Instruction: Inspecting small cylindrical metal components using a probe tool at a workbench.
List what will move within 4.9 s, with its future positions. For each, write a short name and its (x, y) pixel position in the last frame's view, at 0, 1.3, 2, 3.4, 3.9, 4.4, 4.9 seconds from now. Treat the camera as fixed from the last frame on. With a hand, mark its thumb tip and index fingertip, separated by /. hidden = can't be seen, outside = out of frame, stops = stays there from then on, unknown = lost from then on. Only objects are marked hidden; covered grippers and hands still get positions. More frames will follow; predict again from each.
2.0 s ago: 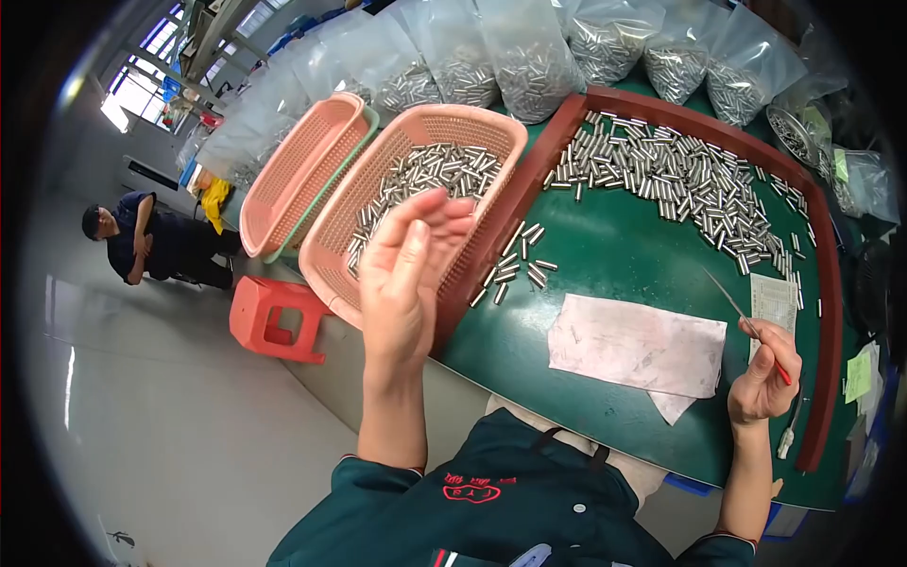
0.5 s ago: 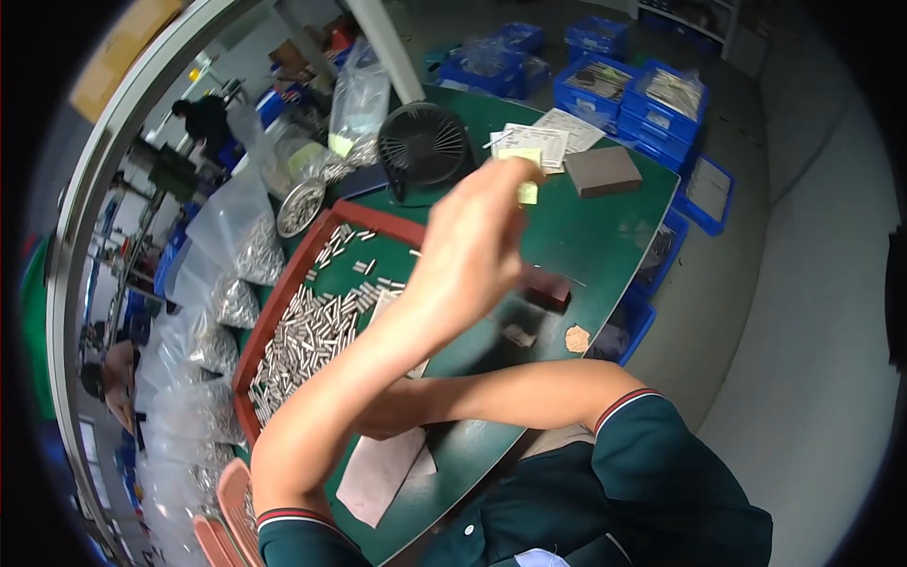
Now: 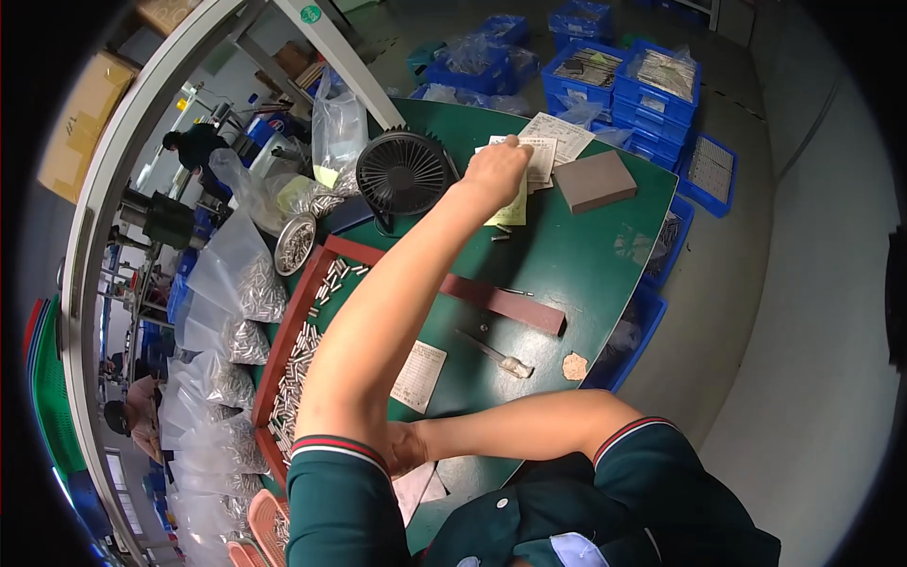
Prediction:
thin metal probe with red handle: hidden hidden (360, 404) (331, 361) (332, 361) (329, 398) (340, 473)
small steel cylinder: hidden hidden hidden hidden hidden (288, 439) (340, 457)
left hand: (501, 176)/(524, 157) (488, 186)/(512, 171) (222, 282)/(216, 286) (289, 372)/(284, 368) (286, 367)/(277, 356) (289, 447)/(284, 442) (341, 462)/(335, 460)
right hand: (347, 434)/(346, 435) (347, 450)/(355, 445) (363, 408)/(339, 417) (353, 380)/(335, 382) (352, 380)/(336, 381) (351, 415)/(334, 414) (356, 497)/(346, 471)

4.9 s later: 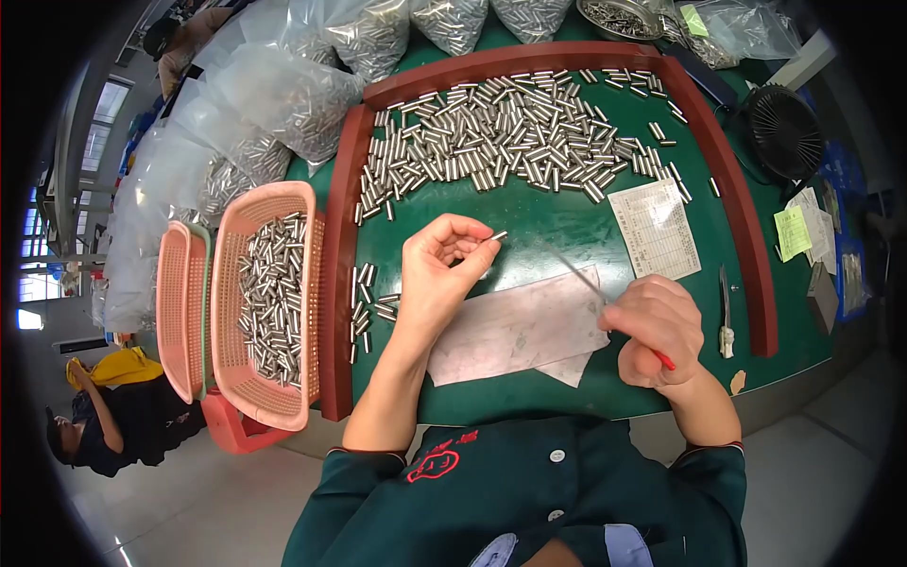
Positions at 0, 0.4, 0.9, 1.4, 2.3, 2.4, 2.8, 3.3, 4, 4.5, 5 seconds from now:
thin metal probe with red handle: (612, 308) (583, 309) (586, 302) (583, 305) (591, 306) (590, 305) (584, 312) (587, 310) (592, 318) (589, 314) (584, 320)
small steel cylinder: (496, 238) (508, 247) (519, 256) (523, 256) (513, 249) (514, 250) (527, 267) (529, 257) (520, 256) (531, 264) (530, 265)
left hand: (492, 245)/(484, 235) (503, 253)/(498, 248) (512, 265)/(509, 260) (511, 264)/(510, 258) (506, 257)/(503, 252) (508, 258)/(504, 254) (523, 272)/(526, 260) (512, 265)/(513, 264) (505, 252)/(509, 256) (517, 264)/(517, 262) (525, 275)/(520, 268)
right hand: (626, 367)/(610, 308) (579, 369)/(578, 321) (571, 346)/(579, 307) (561, 326)/(577, 304) (581, 336)/(592, 304) (581, 332)/(591, 301) (562, 337)/(590, 307) (579, 342)/(589, 319) (579, 358)/(599, 327) (570, 346)/(585, 317) (565, 342)/(592, 320)

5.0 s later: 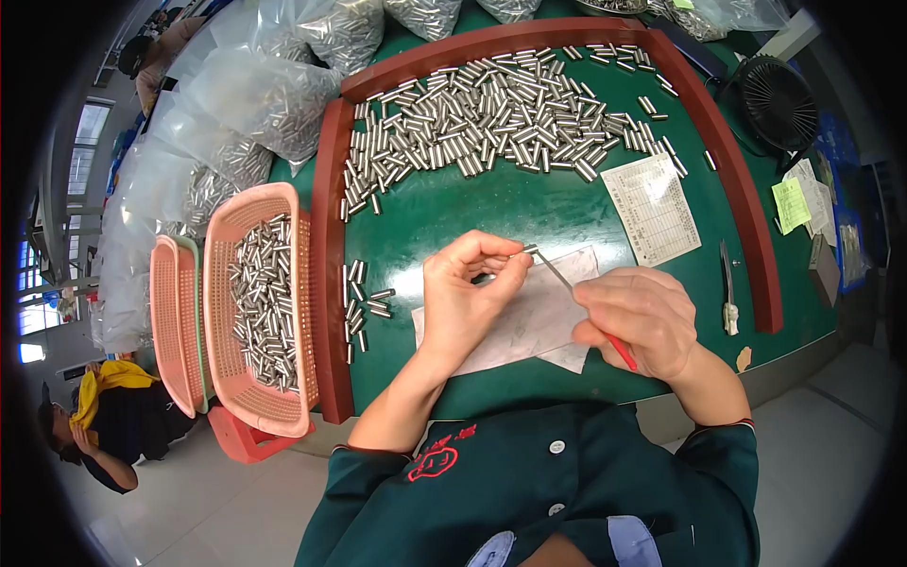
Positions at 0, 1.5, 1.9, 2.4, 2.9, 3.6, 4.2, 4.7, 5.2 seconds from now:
thin metal probe with red handle: (585, 306) (590, 281) (622, 286) (606, 286) (605, 293) (656, 232) (663, 214) (662, 210) (626, 226)
small steel cylinder: (526, 251) (508, 237) (509, 235) (516, 239) (523, 244) (520, 254) hidden hidden (362, 346)
left hand: (521, 261)/(515, 254) (501, 244)/(498, 234) (497, 240)/(497, 233) (499, 241)/(508, 239) (504, 247)/(512, 244) (517, 260)/(519, 248) (562, 297)/(562, 288) (544, 303)/(541, 299) (341, 340)/(359, 343)
right hand: (567, 330)/(594, 307) (575, 309)/(599, 284) (594, 316)/(637, 295) (597, 311)/(627, 288) (590, 312)/(616, 293) (665, 243)/(684, 228) (658, 211)/(679, 206) (650, 203)/(667, 199) (651, 236)/(649, 218)

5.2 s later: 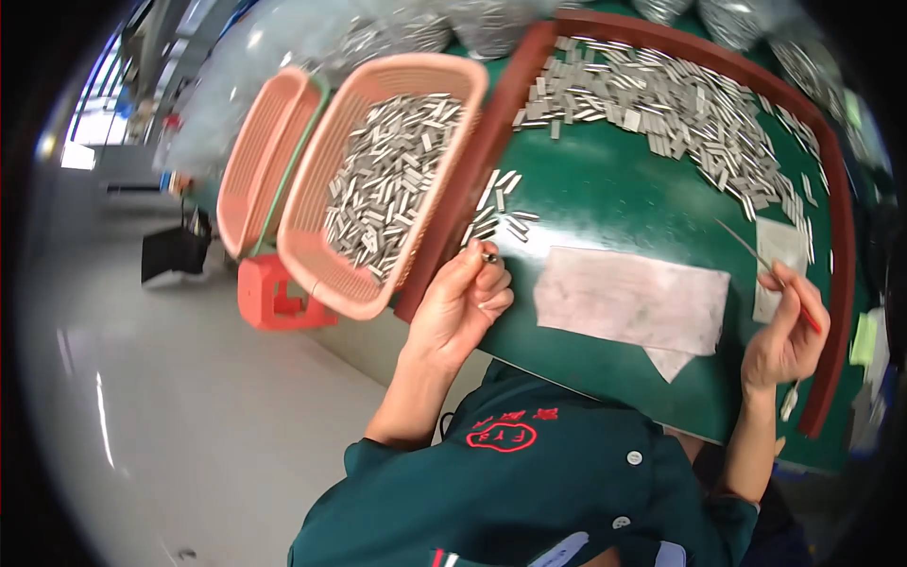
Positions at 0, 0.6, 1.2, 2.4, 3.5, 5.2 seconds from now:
thin metal probe with red handle: (772, 274) (765, 258) (731, 314) (575, 272) (551, 284) (688, 258)
small steel cylinder: (489, 258) (477, 265) (487, 264) hidden (490, 266) (595, 199)
left hand: (468, 242)/(488, 253) (461, 253)/(477, 269) (472, 261)/(487, 261) unknown
right hand: (785, 293)/(793, 277) (788, 280)/(792, 265) (751, 347)/(762, 320) (588, 280)/(590, 268) (554, 293)/(558, 282) (680, 265)/(695, 257)

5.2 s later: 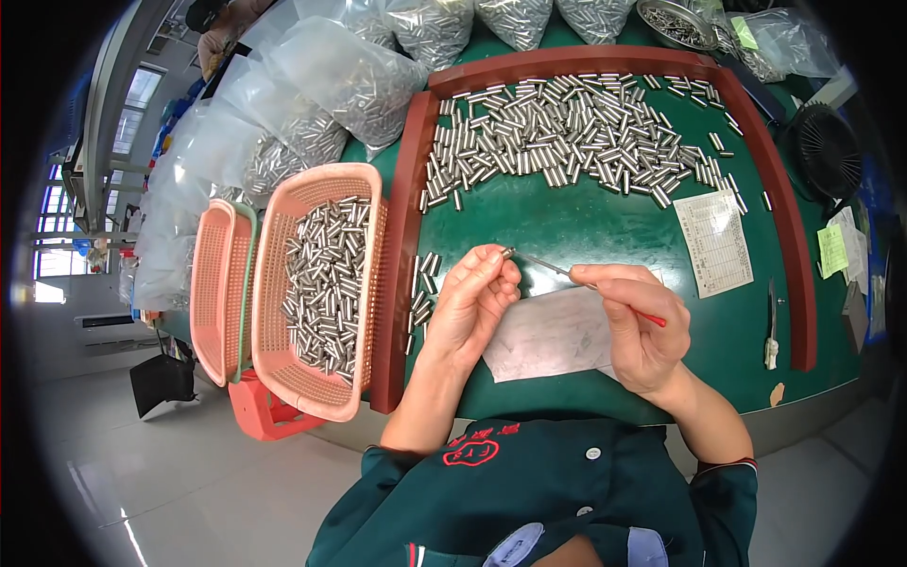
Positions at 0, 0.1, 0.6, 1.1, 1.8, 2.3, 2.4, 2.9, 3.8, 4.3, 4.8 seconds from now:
thin metal probe with red handle: (595, 286) (588, 287) (575, 325) (585, 303) (586, 317) (605, 312) (612, 301) (590, 296) (609, 258) (599, 273) (572, 316)
small steel cylinder: (506, 254) (510, 255) (495, 253) (506, 259) (522, 267) (495, 255) (500, 253) (502, 256) (504, 261) (510, 261) (499, 260)
right hand: (590, 294)/(600, 283) (581, 301)/(594, 289) (581, 366)/(591, 356) (597, 329)/(604, 317) (568, 349)/(587, 324) (597, 360)/(618, 335) (609, 331)/(625, 309) (596, 320)/(606, 300) (650, 250)/(636, 247) (622, 278)/(619, 267) (571, 340)/(585, 327)

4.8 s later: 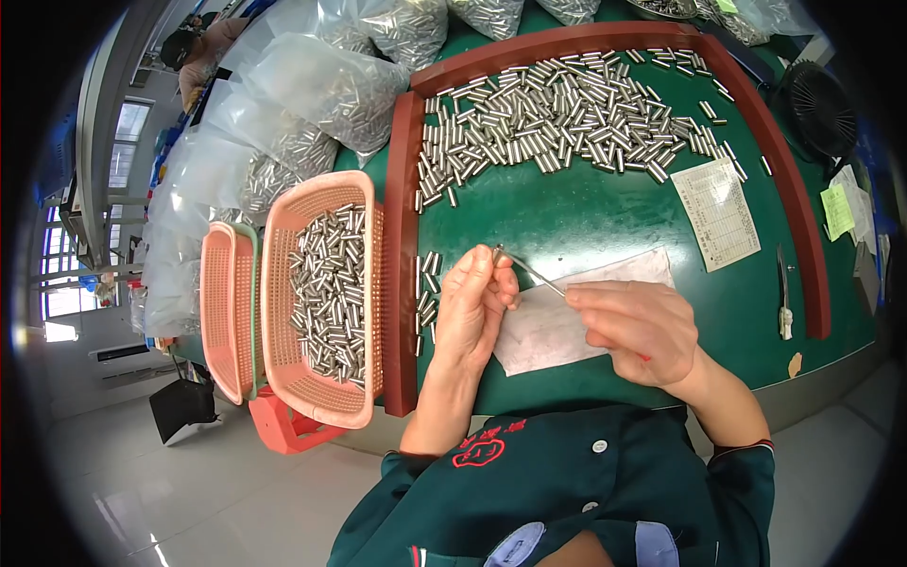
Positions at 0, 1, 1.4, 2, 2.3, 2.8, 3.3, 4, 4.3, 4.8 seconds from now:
thin metal probe with red handle: (574, 302) (704, 261) (714, 287) (716, 298) (715, 317) (710, 349) (711, 346) (713, 346) (720, 333) (733, 315)
small steel cylinder: (497, 252) (494, 255) (507, 265) (522, 272) (522, 269) (514, 261) (493, 316) (484, 396) (460, 431) (466, 413)
left hand: (478, 250)/(500, 261) (476, 255)/(492, 257) (488, 260)/(505, 266) (507, 272)/(514, 267) (509, 271)/(512, 264) (497, 264)/(508, 253) (478, 318)/(471, 309) (502, 391)/(487, 389) (444, 426)/(449, 422) (451, 406)/(463, 415)
right hand: (575, 326)/(588, 311) (737, 256)/(729, 243) (742, 281)/(735, 275) (744, 305)/(738, 293) (731, 336)/(726, 330) (717, 363)/(724, 355) (711, 354)/(716, 341) (730, 356)/(725, 337) (744, 341)/(740, 321) (760, 323)/(754, 299)

